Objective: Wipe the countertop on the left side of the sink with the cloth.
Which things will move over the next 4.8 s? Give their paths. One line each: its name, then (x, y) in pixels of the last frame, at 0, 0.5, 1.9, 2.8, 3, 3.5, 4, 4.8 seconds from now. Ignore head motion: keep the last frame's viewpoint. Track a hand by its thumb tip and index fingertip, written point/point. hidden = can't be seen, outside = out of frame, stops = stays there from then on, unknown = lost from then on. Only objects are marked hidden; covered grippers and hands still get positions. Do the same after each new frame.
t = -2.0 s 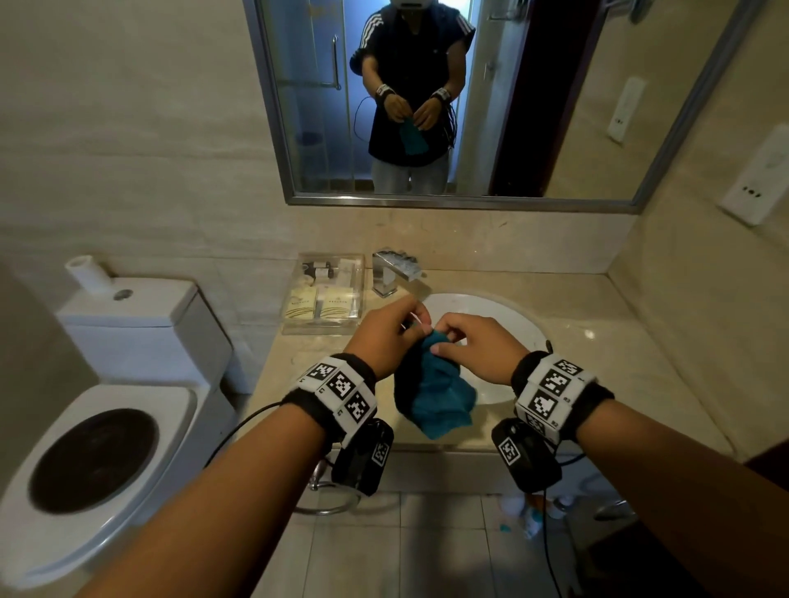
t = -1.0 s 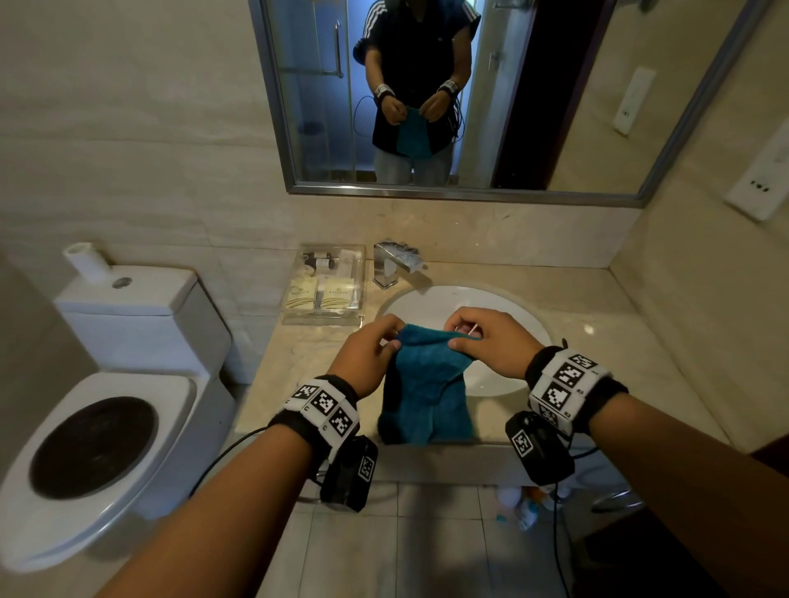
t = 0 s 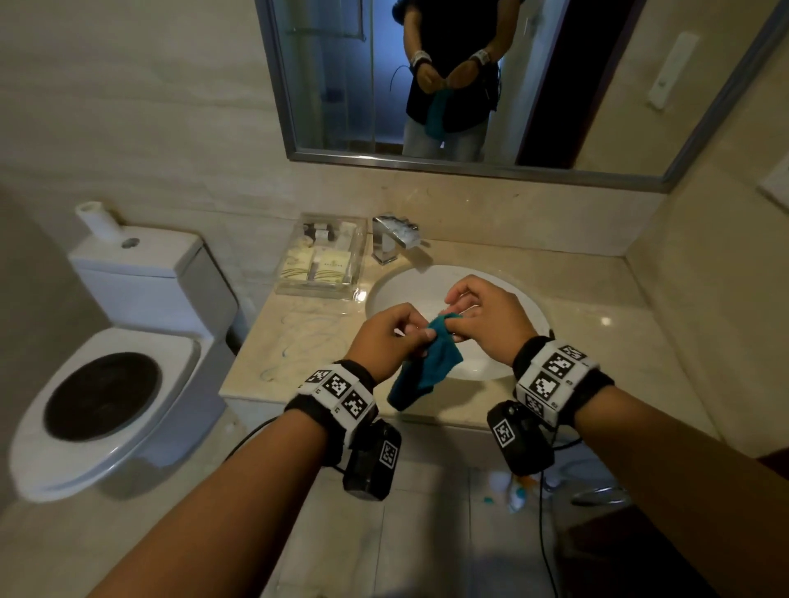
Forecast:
teal cloth: (429, 361) (410, 359) (380, 373) (374, 372) (373, 375) (351, 370) (356, 370) (314, 359)
left hand: (431, 332)/(425, 335) (389, 317)/(389, 325) (385, 395)/(400, 366) (399, 379)/(399, 365) (387, 391)/(398, 367) (366, 384)/(373, 360) (371, 385)/(376, 359) (328, 369)/(334, 345)
right hand: (446, 322)/(446, 304) (458, 326)/(456, 328) (425, 404)/(436, 378) (422, 405)/(436, 375) (423, 405)/(435, 377) (372, 398)/(383, 361) stops

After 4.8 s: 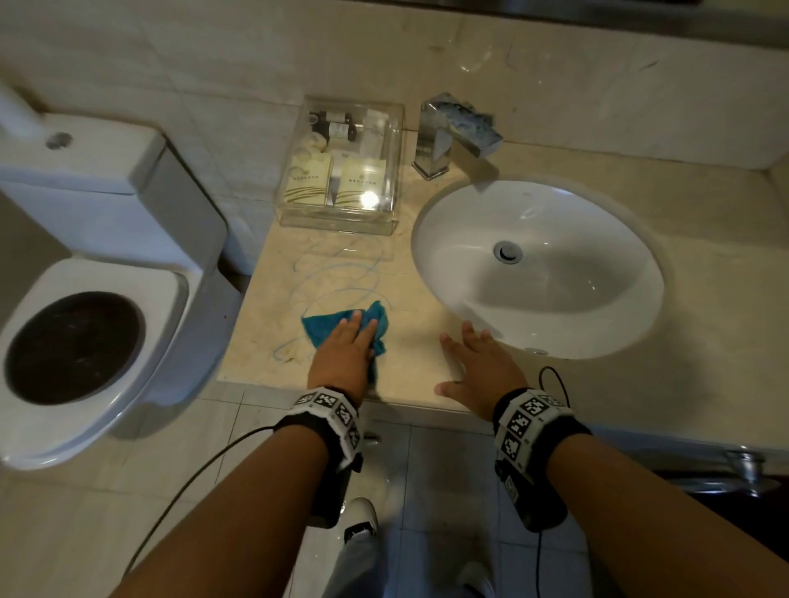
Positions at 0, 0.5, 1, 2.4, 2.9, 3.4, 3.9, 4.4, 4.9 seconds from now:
teal cloth: (346, 328) (334, 331) (340, 332) (346, 337) (339, 322) (340, 306) (340, 316) (337, 322) (292, 317)
left hand: (368, 343)/(373, 308) (356, 348)/(355, 314) (352, 350)/(356, 314) (374, 356)/(376, 319) (366, 337)/(369, 302) (364, 319)/(365, 287) (363, 334)/(366, 301) (363, 342)/(369, 307) (305, 334)/(319, 298)
right hand: (434, 386)/(444, 328) (406, 382)/(415, 317) (390, 387)/(408, 316) (415, 399)/(440, 322) (417, 393)/(436, 318) (417, 391)/(435, 318) (399, 369)/(416, 315) (371, 372)/(388, 301) (372, 371)/(388, 298)

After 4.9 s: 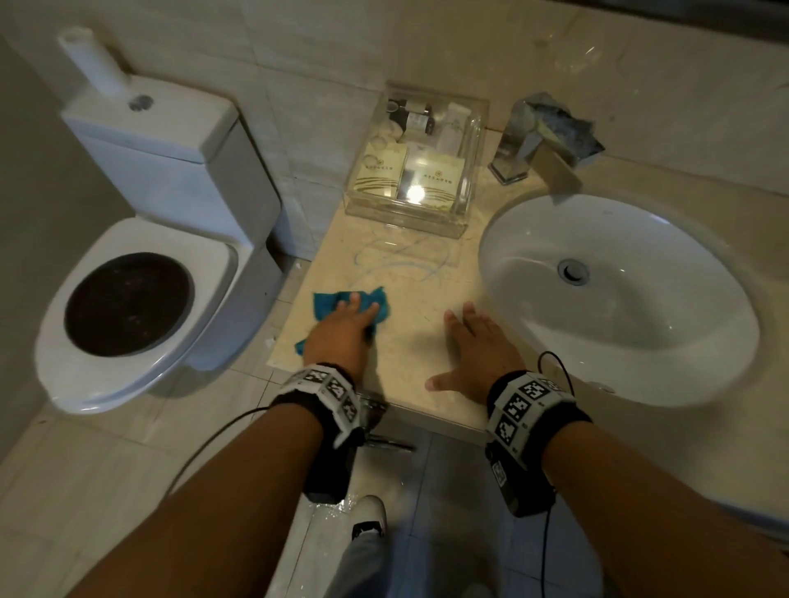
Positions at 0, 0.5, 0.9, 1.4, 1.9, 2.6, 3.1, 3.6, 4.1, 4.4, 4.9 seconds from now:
teal cloth: (348, 312) (345, 305) (372, 320) (381, 309) (404, 311) (414, 299) (413, 286) (377, 255) (411, 250) (398, 262) (440, 257)
left hand: (359, 331)/(376, 295) (350, 329)/(356, 290) (378, 339)/(387, 300) (383, 327)/(396, 287) (417, 332)/(422, 290) (411, 317)/(425, 285) (418, 306)/(432, 274) (382, 284)/(397, 243) (420, 271)/(436, 240) (397, 284)/(417, 252) (441, 282)/(460, 252)
right hand: (425, 382)/(449, 307) (424, 382)/(448, 307) (420, 368)/(446, 306) (417, 352)/(441, 278) (420, 347)/(452, 277) (422, 354)/(455, 279) (421, 353)/(455, 275) (423, 354)/(450, 272) (424, 355)/(441, 273) (423, 357)/(443, 273) (424, 355)/(448, 273)

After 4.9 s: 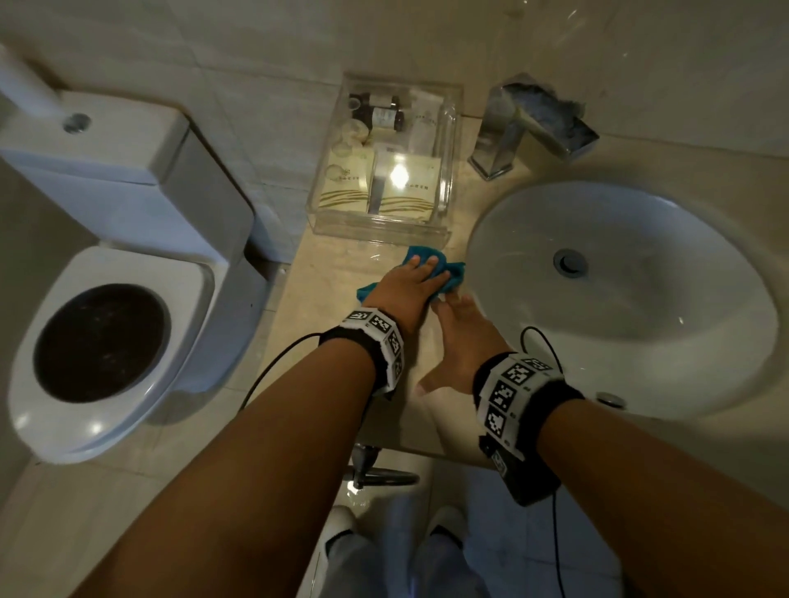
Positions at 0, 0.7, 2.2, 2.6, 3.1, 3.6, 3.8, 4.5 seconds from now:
teal cloth: (423, 273) (400, 328) (404, 289) (436, 316) (377, 325) (314, 332) (383, 381) (335, 341)
left hand: (426, 300)/(445, 264) (404, 350)/(427, 317) (411, 314)/(427, 280) (439, 340)/(465, 308) (384, 359)/(399, 310) (317, 361)/(334, 317) (374, 419)/(407, 370) (345, 374)/(358, 325)
right hand: (414, 390)/(434, 291) (412, 398)/(451, 320) (412, 419)/(462, 335) (416, 413)/(461, 333) (411, 423)/(463, 333) (409, 422)/(464, 335) (412, 417)/(463, 332) (384, 431)/(425, 335)

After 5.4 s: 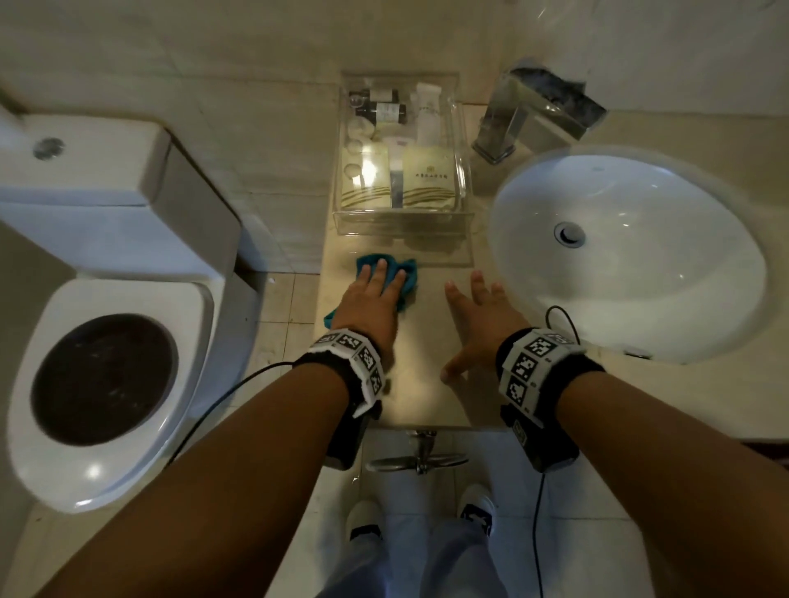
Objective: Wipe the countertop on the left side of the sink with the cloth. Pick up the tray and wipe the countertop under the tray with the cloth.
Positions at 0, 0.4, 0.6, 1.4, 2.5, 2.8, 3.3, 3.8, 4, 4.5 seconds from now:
teal cloth: (382, 280) (413, 275) (406, 261) (386, 287) (366, 320) (447, 353) (397, 344) (544, 310) (594, 298) (578, 239)
left hand: (389, 325)/(402, 264) (411, 318)/(433, 260) (417, 284)/(425, 245) (397, 309)/(408, 270) (381, 341)/(387, 299) (456, 379)/(476, 340) (401, 370)/(408, 343) (563, 248)/(569, 238) (635, 187)/(641, 191) (502, 172)/(514, 169)
right hand: (443, 379)/(450, 280) (444, 380)/(444, 278) (444, 378)/(447, 279) (444, 377)/(474, 288) (460, 397)/(486, 312) (460, 389)/(484, 310) (480, 383)/(488, 341) (537, 337)/(525, 270) (584, 309)/(573, 251) (609, 224)/(612, 218)

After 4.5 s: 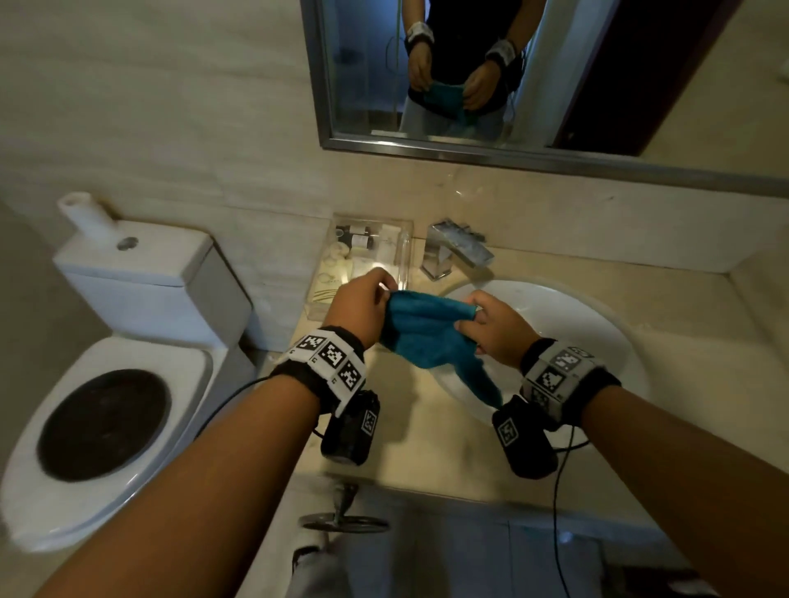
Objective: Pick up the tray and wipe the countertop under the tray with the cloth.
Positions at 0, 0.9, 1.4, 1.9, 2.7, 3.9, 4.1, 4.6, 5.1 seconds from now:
teal cloth: (434, 333) (353, 273) (412, 288) (421, 293) (417, 291) (379, 281) (378, 279) (382, 301) (348, 329)
clear plastic toiletry tray: (362, 264) (362, 264) (362, 264) (362, 264) (365, 268) (313, 262) (296, 261) (272, 257) (264, 265)
left hand: (384, 288)/(394, 287) (345, 256)/(345, 249) (325, 269)/(321, 257) (343, 263)/(327, 276) (343, 274)/(328, 264) (291, 278)/(267, 249) (275, 277)/(246, 249) (253, 274)/(223, 247) (247, 278)/(219, 253)
right hand: (456, 326)/(455, 322) (354, 275)/(361, 258) (413, 266)/(416, 268) (413, 281)/(428, 272) (410, 284)/(412, 271) (372, 273)/(369, 261) (374, 270)/(377, 257) (380, 302)/(386, 290) (355, 330)/(350, 318)

